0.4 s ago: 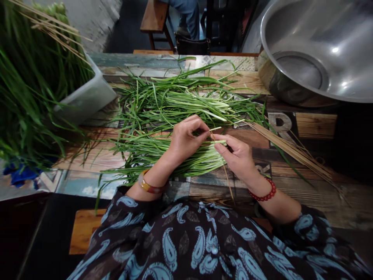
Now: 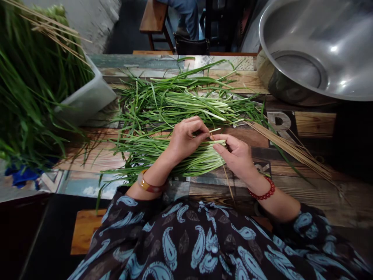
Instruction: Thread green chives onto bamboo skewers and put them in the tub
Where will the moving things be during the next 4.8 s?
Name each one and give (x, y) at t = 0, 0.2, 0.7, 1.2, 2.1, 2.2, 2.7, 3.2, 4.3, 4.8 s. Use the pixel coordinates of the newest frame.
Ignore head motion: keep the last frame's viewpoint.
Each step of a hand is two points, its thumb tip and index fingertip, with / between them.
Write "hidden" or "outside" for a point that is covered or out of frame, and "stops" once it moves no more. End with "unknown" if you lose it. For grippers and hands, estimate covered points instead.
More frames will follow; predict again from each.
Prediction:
bamboo skewer full of chives: (201, 159) (202, 159) (200, 159) (198, 156) (152, 164) (140, 160) (130, 165) (138, 156) (145, 163) (145, 121)
left hand: (209, 133)/(207, 137) (210, 136)/(209, 141) (210, 137)/(213, 137) (211, 141)/(211, 142) (167, 152)/(177, 130) (149, 137)/(161, 121) (87, 154)/(137, 121) (88, 131)/(137, 92) (102, 119)/(127, 133) (144, 142)/(155, 129)
right hand: (213, 145)/(210, 139) (213, 145)/(211, 141) (215, 143)/(218, 133) (228, 130)/(219, 126) (143, 69)/(149, 77) unknown

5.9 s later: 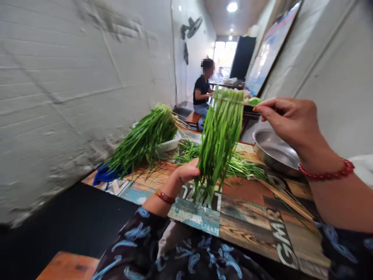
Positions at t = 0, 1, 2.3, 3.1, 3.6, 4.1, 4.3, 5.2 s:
bamboo skewer full of chives: (221, 136) (152, 139) (157, 127) (145, 127) stops
left hand: (200, 173)/(215, 166) (109, 149)/(111, 151) (165, 122)/(156, 109) (208, 198)/(216, 187) (195, 195)/(198, 184) (196, 159)/(195, 157) (192, 151)/(191, 147) unknown
right hand: (256, 109)/(251, 113) (177, 114)/(175, 113) (186, 123)/(183, 118) (276, 180)/(273, 178) unknown

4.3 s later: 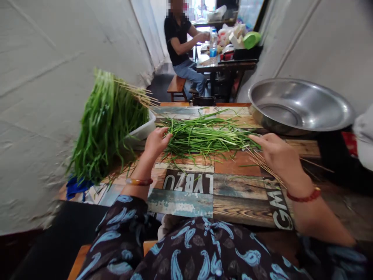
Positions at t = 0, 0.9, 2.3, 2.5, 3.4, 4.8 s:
bamboo skewer: hidden (274, 165) (231, 164) (232, 165) (230, 167) (230, 167)
green chive stalk: hidden hidden (212, 150) (217, 148) (220, 153) (220, 154)
right hand: (265, 147)/(251, 139) (271, 171)/(264, 163) (229, 156)/(225, 150) (228, 158)/(220, 154) (226, 162)/(218, 158) (225, 162)/(218, 159)

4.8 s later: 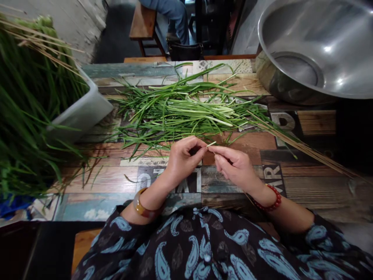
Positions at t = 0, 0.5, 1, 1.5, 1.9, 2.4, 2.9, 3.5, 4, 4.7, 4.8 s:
bamboo skewer: (223, 163) (222, 163) (223, 163) (225, 167) (225, 168) (230, 164) (229, 165) (231, 168) (225, 167) stops
green chive stalk: (209, 145) (209, 146) (212, 147) (212, 148) (213, 149) (213, 153) (212, 153) (215, 154) (209, 154) stops
green chive stalk: hidden hidden hidden hidden hidden hidden (206, 121) (205, 123) (211, 142) stops
left hand: (205, 147)/(207, 152) (207, 149)/(208, 154) (209, 151)/(210, 154) (214, 151)/(210, 156) (213, 151)/(210, 150) (211, 122)/(217, 119) (210, 127)/(210, 126) (204, 131)/(202, 125) (211, 148)/(209, 150) (208, 147)/(207, 151) (208, 147)/(206, 151)
right hand: (216, 157)/(206, 151) (215, 156)/(212, 156) (214, 154)/(213, 156) (213, 156)/(217, 164) (213, 155)/(216, 162) (218, 153)/(219, 159) (217, 154)/(218, 160) (221, 157)/(220, 163) (216, 156)/(212, 158) stops

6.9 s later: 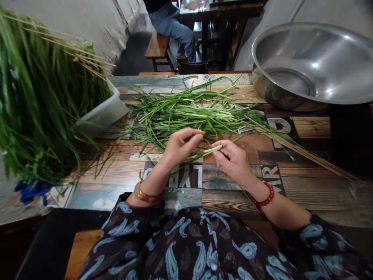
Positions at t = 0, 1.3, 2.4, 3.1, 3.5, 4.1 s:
green chive stalk: (213, 149) (217, 151) (217, 150) (218, 149) (215, 140) (218, 145)
green chive stalk: hidden (215, 137) (216, 138) (220, 145) (214, 137) (218, 142)
left hand: (204, 137)/(206, 137) (215, 141)/(215, 141) (212, 141)/(215, 142) (214, 146)/(218, 151) (212, 143)/(213, 145) (216, 145)/(210, 157)
right hand: (213, 152)/(212, 149) (217, 149)/(212, 146) (218, 147)/(215, 143) (218, 146)/(220, 141) (216, 149)/(218, 139) (217, 150)/(214, 156)

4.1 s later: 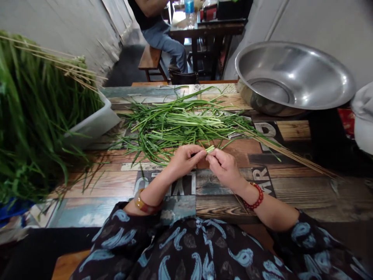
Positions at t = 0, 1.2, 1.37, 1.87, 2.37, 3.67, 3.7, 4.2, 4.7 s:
bamboo skewer: (219, 167) (215, 159) (215, 159) (217, 162) (218, 161) (214, 165) stops
green chive stalk: hidden hidden (199, 129) (197, 137) (197, 140) (198, 141) (198, 141) (198, 143) (204, 148)
left hand: (207, 151)/(202, 163) (205, 137)/(201, 141) (199, 133)/(197, 136) (193, 140)/(194, 141) (195, 143)/(195, 145) (197, 145)/(196, 148) (197, 145)/(196, 148) (197, 145)/(196, 149) (201, 149)/(201, 152)
right hand: (208, 157)/(206, 163) (208, 154)/(207, 159) (209, 152)/(209, 159) (210, 155)/(209, 159) (212, 154)/(209, 150) (207, 160)/(200, 158) (207, 160)/(200, 158) (208, 159)/(200, 158) (208, 158)/(205, 160)

